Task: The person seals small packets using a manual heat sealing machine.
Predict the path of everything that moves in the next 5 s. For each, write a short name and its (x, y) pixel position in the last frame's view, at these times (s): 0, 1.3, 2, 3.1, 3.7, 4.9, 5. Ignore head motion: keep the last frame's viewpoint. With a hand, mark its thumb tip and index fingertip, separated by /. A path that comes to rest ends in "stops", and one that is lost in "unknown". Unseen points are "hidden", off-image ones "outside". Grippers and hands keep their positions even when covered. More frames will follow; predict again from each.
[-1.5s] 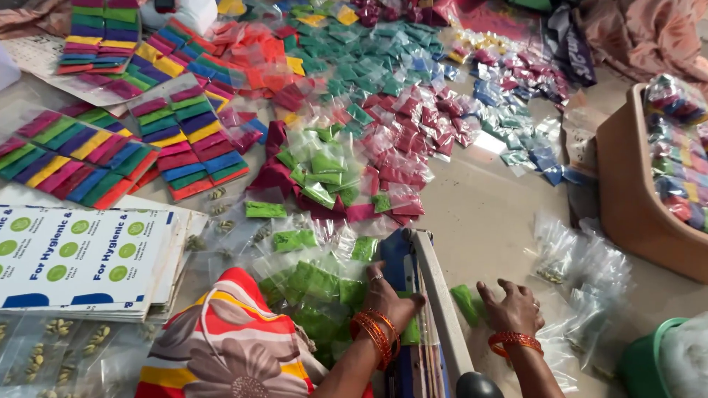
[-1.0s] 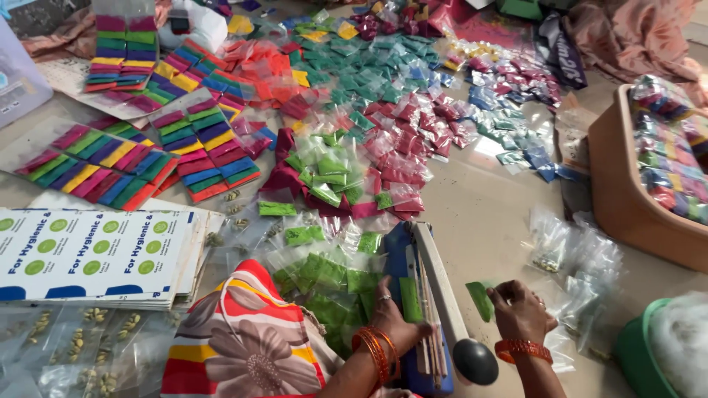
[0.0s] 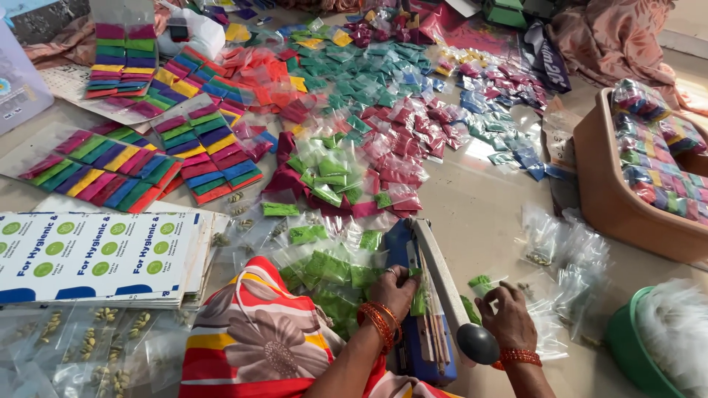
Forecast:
green powder packet: (481, 285) (478, 288) (478, 288) (467, 297) (491, 303) (483, 307) (480, 310)
left hand: (420, 274)/(413, 279) (415, 280)/(407, 283) (398, 271)/(400, 280) (425, 284)/(387, 261) (411, 286)/(398, 281) (412, 278)/(412, 280) (411, 276)/(410, 280)
right hand: (478, 300)/(488, 299) (473, 284)/(466, 278) (441, 302)/(453, 286) (488, 283)/(496, 289) (513, 305)/(516, 305) (501, 308)/(497, 308) (502, 309)/(500, 304)

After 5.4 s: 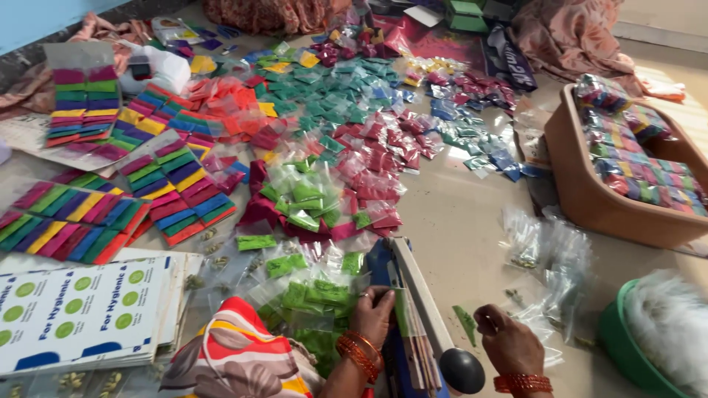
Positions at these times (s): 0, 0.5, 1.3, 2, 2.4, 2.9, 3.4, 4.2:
green powder packet: (466, 323) (456, 323) (449, 299) (456, 324) (454, 341) (412, 323) (395, 314) (392, 309)
left hand: (390, 291)/(391, 295) (394, 291)/(391, 292) (452, 307)/(452, 295) (441, 296)/(446, 298) (449, 308)/(448, 303) (410, 297)/(398, 301) (401, 302)/(390, 301) (400, 309)/(391, 305)
right hand: (480, 325)/(478, 319) (474, 313)/(474, 315) (507, 286)/(516, 262) (493, 310)/(484, 300) (506, 316)/(502, 307) (444, 305)/(440, 299) (454, 299)/(447, 296) (423, 319)/(438, 296)

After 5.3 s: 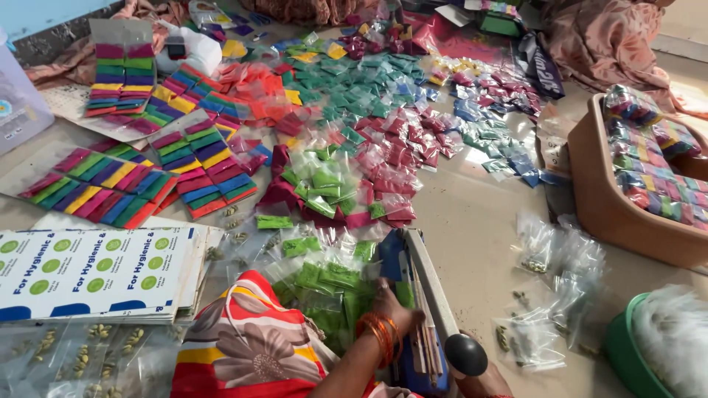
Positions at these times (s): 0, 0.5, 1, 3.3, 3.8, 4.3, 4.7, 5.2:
green powder packet: hidden hidden hidden hidden hidden (387, 201) (512, 263) (504, 320)
green powder packet: hidden hidden hidden hidden hidden (392, 205) (519, 268) (508, 329)
left hand: (421, 315)/(383, 283) (411, 288)/(402, 291) (367, 263)/(346, 229) unknown

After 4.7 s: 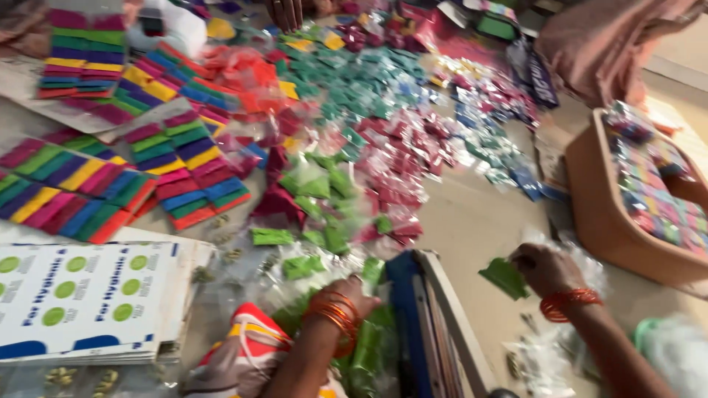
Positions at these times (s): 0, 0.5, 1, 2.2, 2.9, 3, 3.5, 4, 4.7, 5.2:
green powder packet: hidden hidden hidden (452, 328) (473, 322) (471, 325) (483, 349) (535, 329) (426, 348) (429, 347)
green powder packet: (503, 276) (489, 330) hidden (509, 369) stops
green powder packet: (510, 282) (491, 339) hidden (514, 374) stops
left hand: (378, 301)/(353, 281) (364, 297)/(343, 282) (350, 298)/(347, 277) (428, 297)/(436, 303) (442, 301)/(451, 307) (444, 305)/(454, 308) (460, 317)/(472, 319) (415, 307)/(419, 311) (425, 327)/(410, 322) (410, 315)/(402, 321)
right hand: (518, 260)/(515, 256) (514, 327)/(518, 323) (429, 222)/(434, 224) (491, 312)/(482, 307) (486, 353)/(483, 345) (488, 360)/(486, 350) (519, 347)/(521, 314) (561, 317)/(559, 304) (446, 328)/(447, 314) (487, 333)/(500, 335)

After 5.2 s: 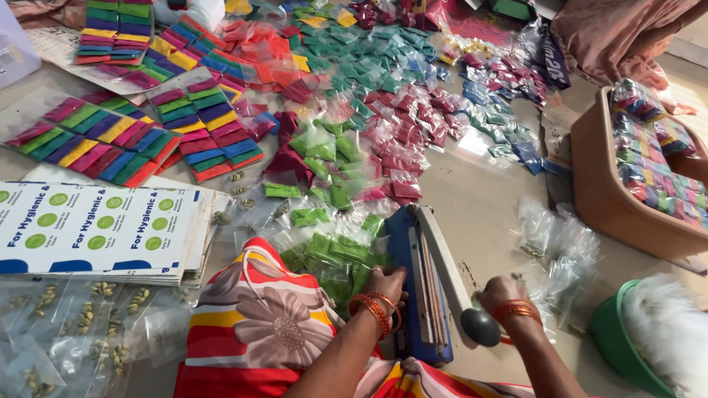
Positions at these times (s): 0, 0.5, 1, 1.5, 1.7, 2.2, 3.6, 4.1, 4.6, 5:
green powder packet: (421, 300) (423, 299) (426, 299) (415, 290) (415, 290) (408, 289) (409, 286) (407, 269) hidden hidden
green powder packet: (490, 310) (490, 310) (490, 310) (490, 310) (490, 310) (490, 310) (490, 310) (484, 309) (485, 297) (490, 295)
left hand: (404, 269)/(397, 275) (402, 268)/(395, 273) (419, 273)/(404, 275) (419, 281)/(402, 274) (420, 280)/(405, 278) (411, 279)/(402, 279) (409, 276)/(406, 279) (414, 275)/(403, 269) (396, 263)/(361, 232) (397, 261)/(387, 243)
right hand: (477, 289)/(489, 292) (474, 286)/(484, 291) (448, 281)/(444, 273) (470, 281)/(473, 269) (436, 298)/(456, 261) (428, 297)/(448, 270) (445, 321)/(445, 312) (482, 310)/(515, 315) (506, 296)/(508, 293) (513, 293)/(515, 287)

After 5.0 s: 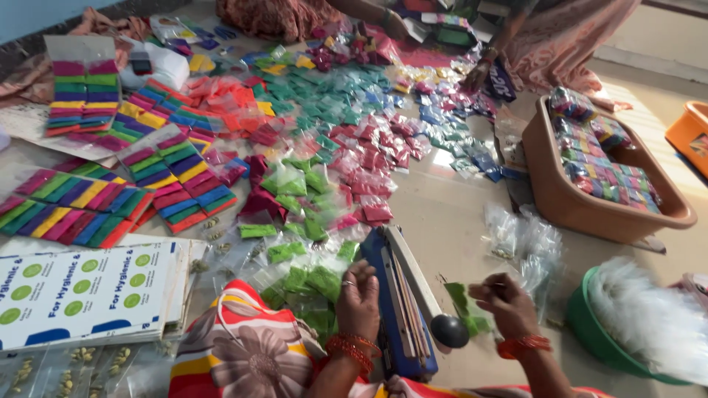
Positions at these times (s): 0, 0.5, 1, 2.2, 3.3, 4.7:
blue heat sealer with lever: (405, 296) (405, 296) (405, 296) (405, 296) (405, 296) (422, 306)
green powder packet: (457, 296) (434, 281) (421, 282) (471, 277) (393, 307) (408, 308)
left hand: (373, 279)/(362, 264) (423, 281)/(428, 270) (409, 277)/(409, 274) (370, 278)/(360, 258) (389, 300)/(385, 302) (321, 342)/(302, 312)
right hand: (485, 292)/(487, 287) (477, 266)/(471, 257) (473, 266)/(461, 253) (489, 274)/(489, 269) (443, 275)/(442, 275) (456, 332)/(454, 306)

